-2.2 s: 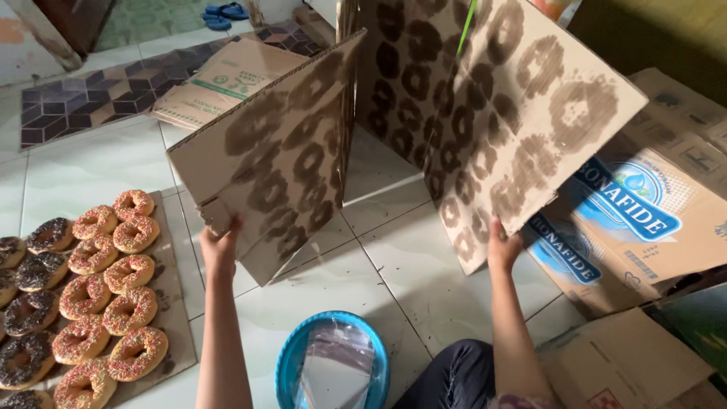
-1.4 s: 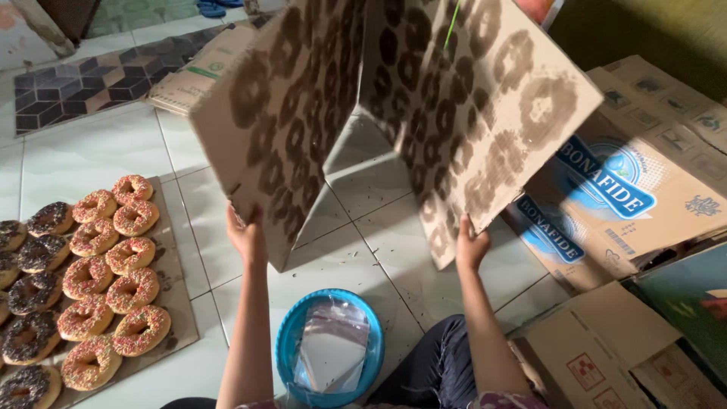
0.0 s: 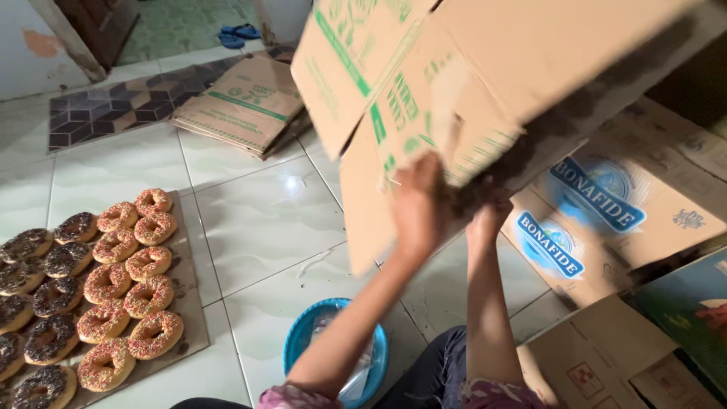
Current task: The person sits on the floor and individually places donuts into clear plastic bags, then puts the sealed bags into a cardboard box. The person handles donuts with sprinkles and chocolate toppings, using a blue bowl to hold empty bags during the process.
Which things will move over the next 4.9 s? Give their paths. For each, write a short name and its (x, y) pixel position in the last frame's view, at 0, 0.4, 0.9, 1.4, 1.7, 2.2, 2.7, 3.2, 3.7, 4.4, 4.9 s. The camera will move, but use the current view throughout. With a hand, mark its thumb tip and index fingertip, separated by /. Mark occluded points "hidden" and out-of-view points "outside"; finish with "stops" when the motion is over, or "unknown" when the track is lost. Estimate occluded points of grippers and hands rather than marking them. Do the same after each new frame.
grease-stained flattened cardboard with green print: (466, 91) (410, 119) (365, 126) (316, 134) (337, 142) (323, 198) (289, 79) stops
brown Bonafide cardboard box: (630, 187) (630, 187) (630, 187) (630, 187) (630, 187) (630, 187) (630, 187) (630, 187) (630, 187) outside outside
blue bowl of clear plastic bags: (335, 352) (335, 352) (335, 352) (335, 352) (335, 352) (335, 352) (335, 352) (342, 350) (340, 324) stops
left hand: (441, 189)/(432, 157) (343, 189)/(326, 173) (271, 159)/(272, 155) (236, 175)/(240, 169) (293, 198)/(293, 189) (283, 240)/(272, 230) (255, 207)/(258, 210) (304, 287)/(297, 287) (336, 300)/(323, 288) (345, 269)/(331, 257) (581, 350)/(572, 321)
right hand: (488, 181)/(485, 180) (479, 172)/(484, 173) (468, 164)/(472, 155) (452, 82)/(463, 85) (456, 231)/(432, 215) (409, 244)/(412, 230) (389, 171)/(387, 177) (381, 325)/(373, 307) (542, 209)/(564, 197) (641, 174)/(683, 136) (576, 169)/(629, 130)

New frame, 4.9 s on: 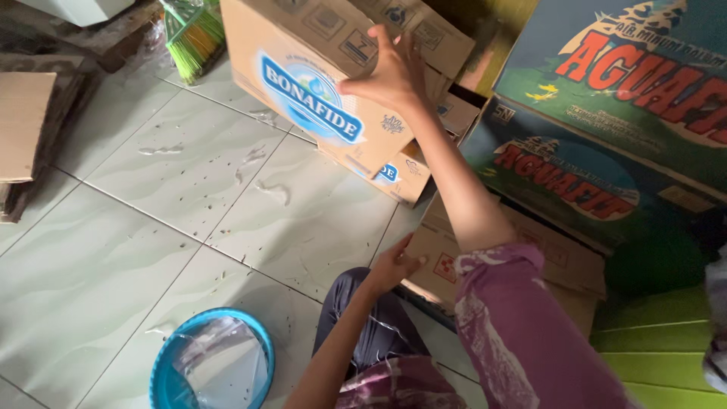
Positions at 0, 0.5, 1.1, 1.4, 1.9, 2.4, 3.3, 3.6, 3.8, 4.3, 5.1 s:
brown Bonafide cardboard box: (341, 80) (289, 148) (302, 192) (286, 205) (293, 200) (273, 197) (250, 219) (243, 225) (243, 215) (246, 222) (241, 226)
left hand: (425, 260)/(415, 233) (434, 289)/(417, 257) (258, 224)/(253, 221) (240, 179)/(234, 175) (297, 250)/(271, 222) (274, 259)/(251, 234) (251, 246)/(234, 251) (278, 236)/(269, 228) (265, 227)/(247, 206) (270, 234)/(264, 229) (258, 215)/(233, 193)
right hand: (347, 96)/(374, 34) (335, 183)/(357, 117) (302, 227)/(313, 167) (270, 287)/(279, 273) (299, 205)/(312, 207) (303, 205)/(327, 193) (329, 156)/(331, 148) (332, 153)/(335, 158) (327, 158)/(333, 159) (326, 165)/(334, 165) (338, 168)/(338, 173)

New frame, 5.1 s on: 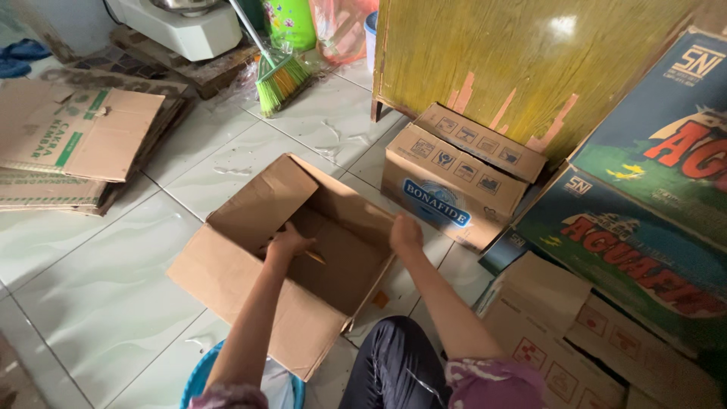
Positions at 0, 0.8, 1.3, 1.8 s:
brown Bonafide cardboard box: (301, 256) (319, 254) (395, 224) (404, 235)
left hand: (321, 249)/(300, 224) (218, 223)/(223, 233) (313, 192)/(307, 193) (318, 205)/(315, 206)
right hand: (400, 216)/(398, 220) (415, 216)/(414, 211) (490, 205)/(488, 210) (494, 212)/(493, 222)

